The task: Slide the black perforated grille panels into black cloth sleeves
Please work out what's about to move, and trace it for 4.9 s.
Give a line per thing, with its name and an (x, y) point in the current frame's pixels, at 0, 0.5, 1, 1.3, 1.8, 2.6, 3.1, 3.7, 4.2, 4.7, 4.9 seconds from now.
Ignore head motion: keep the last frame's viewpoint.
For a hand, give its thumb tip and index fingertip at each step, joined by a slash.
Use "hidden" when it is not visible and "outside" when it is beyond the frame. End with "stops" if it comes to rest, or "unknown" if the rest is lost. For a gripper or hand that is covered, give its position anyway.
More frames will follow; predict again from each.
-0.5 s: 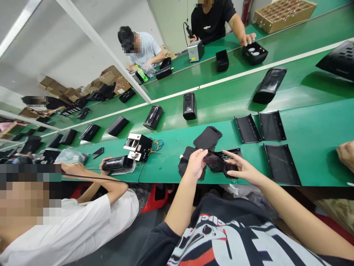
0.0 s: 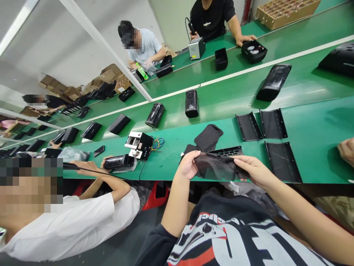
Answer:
black mesh cloth sheet: (218, 166) (208, 169) (216, 173) (219, 175) (226, 175) (230, 166) (226, 157) (226, 156) (230, 153) stops
left hand: (200, 152)/(203, 154) (199, 157)/(207, 160) (192, 156)/(208, 157) (193, 157)/(210, 158) (198, 159)/(208, 161) (208, 159)/(208, 163) (213, 156)/(211, 158) (212, 154)/(209, 152) (211, 151)/(209, 149) stops
right hand: (232, 162)/(227, 161) (225, 175)/(220, 163) (237, 162)/(231, 168) (243, 158)/(232, 163) (246, 161)/(242, 166) (246, 159)/(248, 165) (237, 152)/(241, 155) (235, 151)/(241, 149) (241, 147)/(247, 150) (246, 149)/(246, 147) (247, 148)/(246, 147)

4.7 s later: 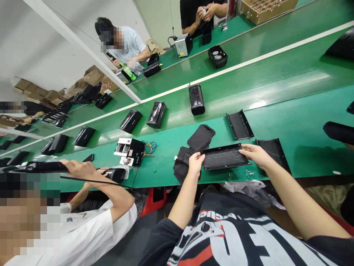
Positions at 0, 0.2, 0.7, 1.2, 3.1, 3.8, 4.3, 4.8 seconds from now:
black perforated grille panel: (223, 157) (224, 157) (224, 155) (223, 153) hidden (273, 120) stops
black mesh cloth sheet: (223, 158) (224, 158) (224, 156) (223, 154) hidden (274, 120) stops
black mesh cloth sheet: (201, 137) (201, 137) (201, 137) (201, 137) (199, 141) (216, 153) (231, 154) (235, 162)
left hand: (206, 155)/(204, 154) (207, 155)/(204, 153) (207, 154)/(204, 151) (206, 154)/(203, 146) (194, 146)/(192, 145) (206, 142)/(204, 140) (205, 160)/(203, 147) (199, 168)/(198, 152)

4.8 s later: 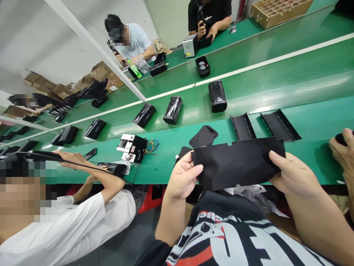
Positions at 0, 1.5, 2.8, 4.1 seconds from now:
black mesh cloth sheet: (238, 163) (208, 150) (184, 164) (182, 150)
left hand: (202, 166)/(202, 150) (209, 151)/(203, 133) (182, 163)/(181, 157) (191, 143)/(188, 143)
right hand: (265, 152)/(251, 150) (229, 147)/(212, 154) (232, 157)/(227, 152) (226, 159)/(224, 159)

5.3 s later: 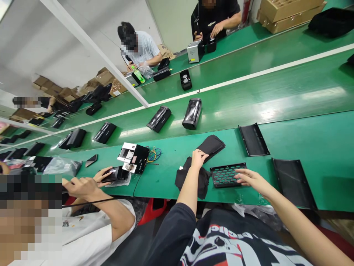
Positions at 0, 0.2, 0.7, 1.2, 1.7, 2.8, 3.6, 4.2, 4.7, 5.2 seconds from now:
black mesh cloth sheet: (211, 149) (210, 149) (217, 160) (230, 162) (233, 182) (196, 183) (201, 183) stops
black mesh cloth sheet: hidden hidden (208, 150) (208, 150) (208, 150) (208, 150) (207, 150) (211, 154) (224, 170) (204, 172)
left hand: (208, 155)/(207, 156) (205, 153)/(205, 156) (225, 173)/(223, 173) (220, 166)/(224, 160) (204, 174)/(207, 166) (190, 167)/(186, 163) (196, 156)/(193, 151) (206, 155)/(208, 151) (189, 171)/(189, 161) (188, 168)/(191, 164)
right hand: (238, 174)/(235, 172) (236, 172)/(233, 171) (226, 154)/(219, 157) (240, 155)/(233, 151) (265, 167)/(259, 157) (240, 179)/(234, 172) (227, 166)/(225, 163) (217, 150)/(209, 156) (252, 156)/(240, 149) (225, 160)/(221, 152)

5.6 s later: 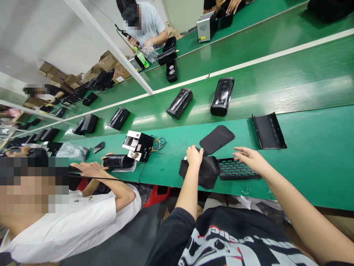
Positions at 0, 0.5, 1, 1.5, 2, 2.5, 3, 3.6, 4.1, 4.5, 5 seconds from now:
black mesh cloth sheet: (217, 140) (217, 139) (218, 138) (216, 139) (218, 137) (225, 152) (248, 167) (203, 169) (207, 171) stops
left hand: (201, 150)/(196, 147) (202, 146)/(200, 143) (203, 145)/(205, 142) (201, 142)/(202, 140) (211, 143)/(213, 141) (213, 139)/(210, 135) (196, 157)/(193, 145) (190, 160)/(192, 159) (206, 145)/(201, 142) (204, 142)/(204, 139) (215, 139)/(214, 137)
right hand: (236, 155)/(233, 150) (235, 159)/(232, 154) (231, 145)/(230, 141) (228, 144)/(227, 141) (231, 141)/(231, 136) (234, 147)/(221, 147) (285, 144)/(278, 129) (227, 156)/(225, 151) (231, 159)/(229, 154) (235, 158)/(233, 154) (234, 145)/(235, 137)

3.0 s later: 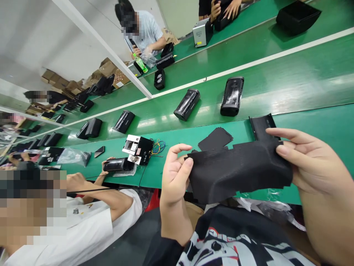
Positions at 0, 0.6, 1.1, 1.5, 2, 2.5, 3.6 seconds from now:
black mesh cloth sheet: (239, 170) (202, 171) (206, 173) (206, 173) (206, 173) hidden hidden
black mesh cloth sheet: (215, 140) (215, 140) (215, 140) (216, 141) (216, 142) (228, 163) (205, 172)
left hand: (191, 160)/(188, 149) (189, 162)/(191, 161) (205, 147)/(200, 144) (203, 144)/(202, 141) (213, 141)/(211, 140) (199, 154)/(196, 148) (203, 149)/(199, 146)
right hand: (275, 147)/(270, 132) (225, 158)/(223, 153) (230, 160)/(227, 155) (233, 160)/(231, 156) (231, 147)/(232, 138) (254, 147)/(252, 141) (225, 152)/(224, 147)

